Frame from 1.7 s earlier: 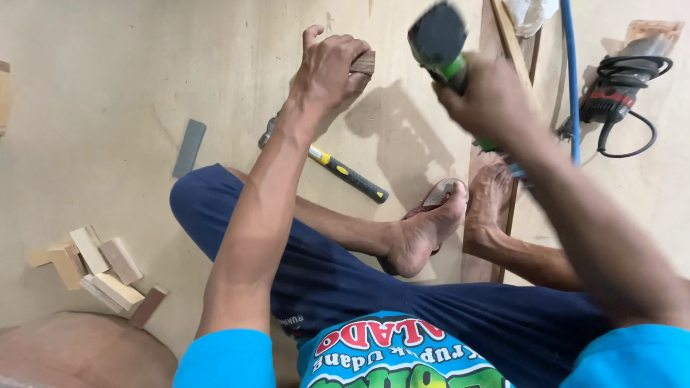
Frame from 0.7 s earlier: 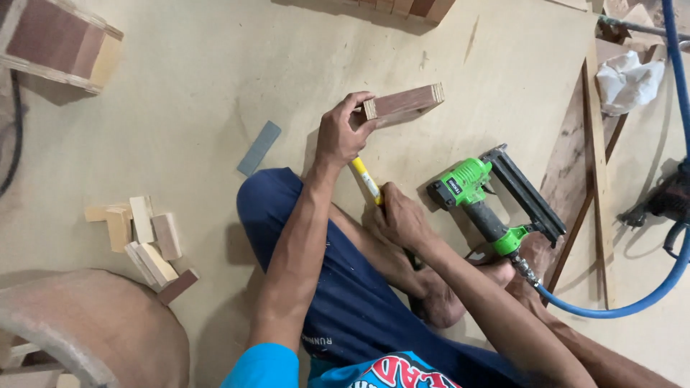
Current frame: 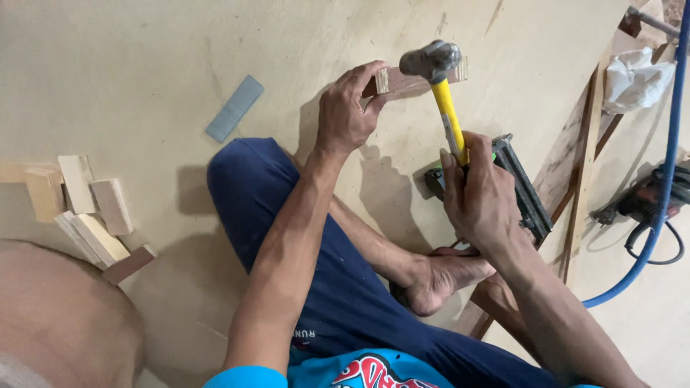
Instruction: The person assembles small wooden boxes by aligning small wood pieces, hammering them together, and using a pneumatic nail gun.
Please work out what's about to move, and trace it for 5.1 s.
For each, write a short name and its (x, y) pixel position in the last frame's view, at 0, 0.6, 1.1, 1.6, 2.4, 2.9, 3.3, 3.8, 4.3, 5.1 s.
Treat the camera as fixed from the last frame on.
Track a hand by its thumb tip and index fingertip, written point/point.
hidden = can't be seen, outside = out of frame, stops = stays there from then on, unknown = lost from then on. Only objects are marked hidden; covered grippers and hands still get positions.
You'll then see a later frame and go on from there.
yellow and black hammer: (455, 138) (435, 131) (444, 136) (491, 148) (537, 171) (545, 176) (522, 172) (519, 179) (466, 172) (463, 167)
small wooden box frame with dark red side: (418, 79) (423, 74) (423, 76) (423, 79) (422, 66) (396, 74) (421, 86) (421, 74) (408, 78) (407, 79)
left hand: (389, 93)/(384, 64) (390, 94)/(386, 63) (388, 93)/(387, 61) (391, 96)/(385, 53) (390, 75)/(381, 59) (365, 115)/(366, 94) (407, 108)/(392, 118) (437, 60)/(428, 58) (426, 59)/(421, 61) (424, 61)/(421, 60)
right hand: (445, 160)/(456, 148) (427, 147)/(438, 148) (435, 150)/(446, 148) (474, 153)/(476, 160) (508, 164)/(500, 168) (511, 168)/(508, 182) (490, 170)/(486, 170) (491, 185)/(494, 196) (449, 184)/(463, 184) (447, 180)/(461, 181)

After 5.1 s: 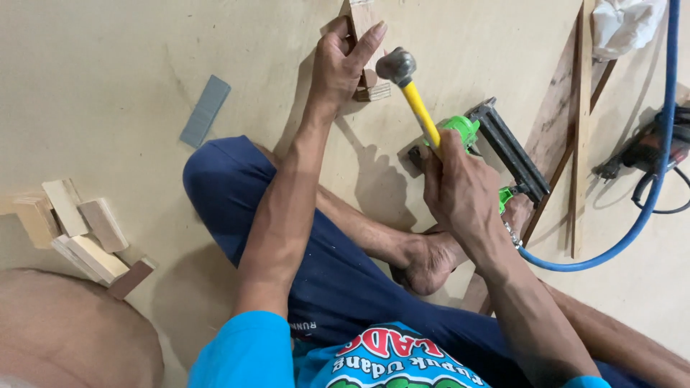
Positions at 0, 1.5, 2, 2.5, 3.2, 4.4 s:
yellow and black hammer: (432, 136) (458, 163) (428, 171) (404, 177) (369, 152) (347, 156)
small wooden box frame with dark red side: (367, 51) (330, 44) outside outside stops
left hand: (382, 28)/(382, 28) (350, 83)/(351, 87) outside outside (190, 272)/(206, 269) (309, 214)/(297, 223)
right hand: (425, 151)/(440, 151) (446, 166)/(447, 181) unknown

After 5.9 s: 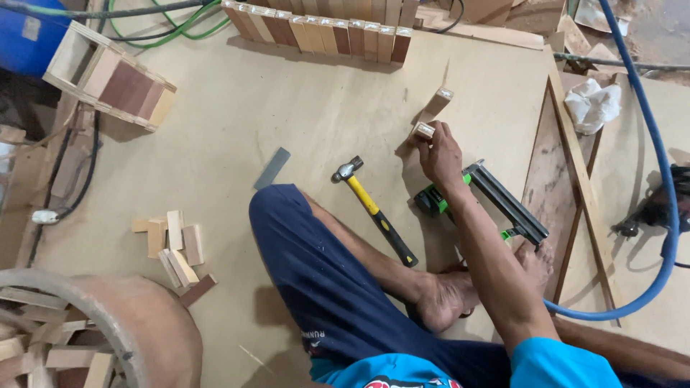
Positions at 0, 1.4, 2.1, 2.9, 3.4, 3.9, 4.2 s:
short wood piece with glued end: (439, 101) (439, 101) (443, 115) (443, 130) (446, 130) (442, 134) (444, 136)
pair of pale plywood slats: (193, 245) (184, 245) (314, 241) (377, 248) (418, 171) (446, 119) (445, 124)
right hand: (419, 143)/(425, 136) (456, 126)/(468, 112) (448, 134)/(455, 100) (443, 144)/(450, 125) (446, 140)/(452, 124) (445, 144)/(448, 127) (444, 145)/(448, 129)

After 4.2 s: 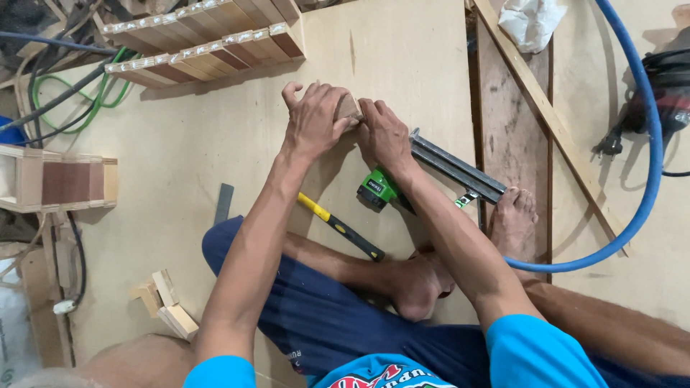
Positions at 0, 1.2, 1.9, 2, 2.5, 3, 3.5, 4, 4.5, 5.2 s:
green pneumatic nail gun: (415, 183) (415, 183) (415, 183) (415, 183) (415, 183) (423, 144) (399, 110) (393, 113) (388, 105) (382, 112)
left hand: (351, 121)/(347, 93) (351, 117)/(348, 96) (353, 119)/(347, 97) (353, 119)/(347, 98) (352, 114)/(349, 94) (346, 112)/(350, 110) (349, 102)/(354, 105) (359, 103)/(355, 107) (352, 105)/(353, 111) (345, 102)/(347, 113)
right hand: (362, 126)/(359, 108) (361, 125)/(359, 107) (363, 123)/(359, 105) (363, 124)/(359, 104) (370, 156)/(383, 115) (425, 172)/(430, 131) (370, 115)/(384, 115) (366, 119)/(382, 121) (368, 116)/(375, 116) (358, 111)/(364, 94)

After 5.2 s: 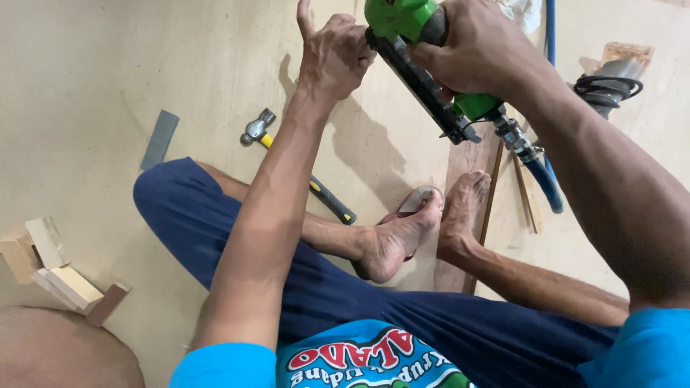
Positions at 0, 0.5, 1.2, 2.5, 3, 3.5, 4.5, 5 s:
green pneumatic nail gun: (433, 59) (449, 64) (396, 174) (396, 174) (396, 174) (396, 174) (396, 174) (404, 161)
pair of pale plywood slats: hidden (365, 52) (391, 84) (354, 73) (351, 74) (352, 74) (360, 66) (364, 70)
left hand: (357, 45)/(359, 58) (362, 58)/(364, 49) (361, 97)/(365, 60) (354, 89)/(367, 57) (357, 89)/(366, 62) (359, 88)/(368, 61) (369, 83)/(367, 52) (360, 83)/(371, 58)
right hand: (410, 52)/(416, 34) (431, 83)/(442, 79) (403, 119)/(405, 111) (358, 94)/(361, 71) (360, 97)/(359, 73) (359, 95)/(361, 75) (355, 97)/(371, 52) (410, 188)/(393, 144)

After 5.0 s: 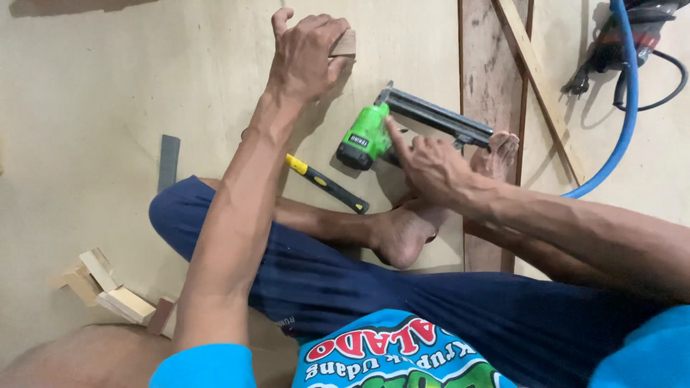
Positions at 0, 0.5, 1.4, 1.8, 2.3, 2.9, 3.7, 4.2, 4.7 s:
green pneumatic nail gun: (404, 135) (453, 73) (408, 69) (426, 62) (422, 64) (389, 152) (388, 141) stops
yellow and black hammer: (306, 170) (306, 170) (306, 170) (306, 170) (306, 170) (306, 170) (357, 187) (284, 98) (275, 104)
pair of pale plywood slats: (343, 44) (349, 39) hidden hidden (343, 35) (299, 117) (234, 46) (249, 57) (256, 45)
left hand: (342, 60)/(348, 29) (346, 50)/(343, 40) (347, 52)/(336, 62) (339, 48)/(341, 44) (344, 41)/(348, 31) (263, 142)/(242, 109) (229, 70)/(208, 56) (257, 76)/(231, 64) (255, 75)/(231, 64)
right hand: (415, 162)/(388, 119) (439, 65)/(455, 54) (405, 79)/(406, 61) (400, 60)/(416, 52) (439, 93)/(449, 80) (390, 148)/(396, 93) (347, 193)/(357, 192) (288, 112)/(287, 99) (274, 116)/(289, 111)

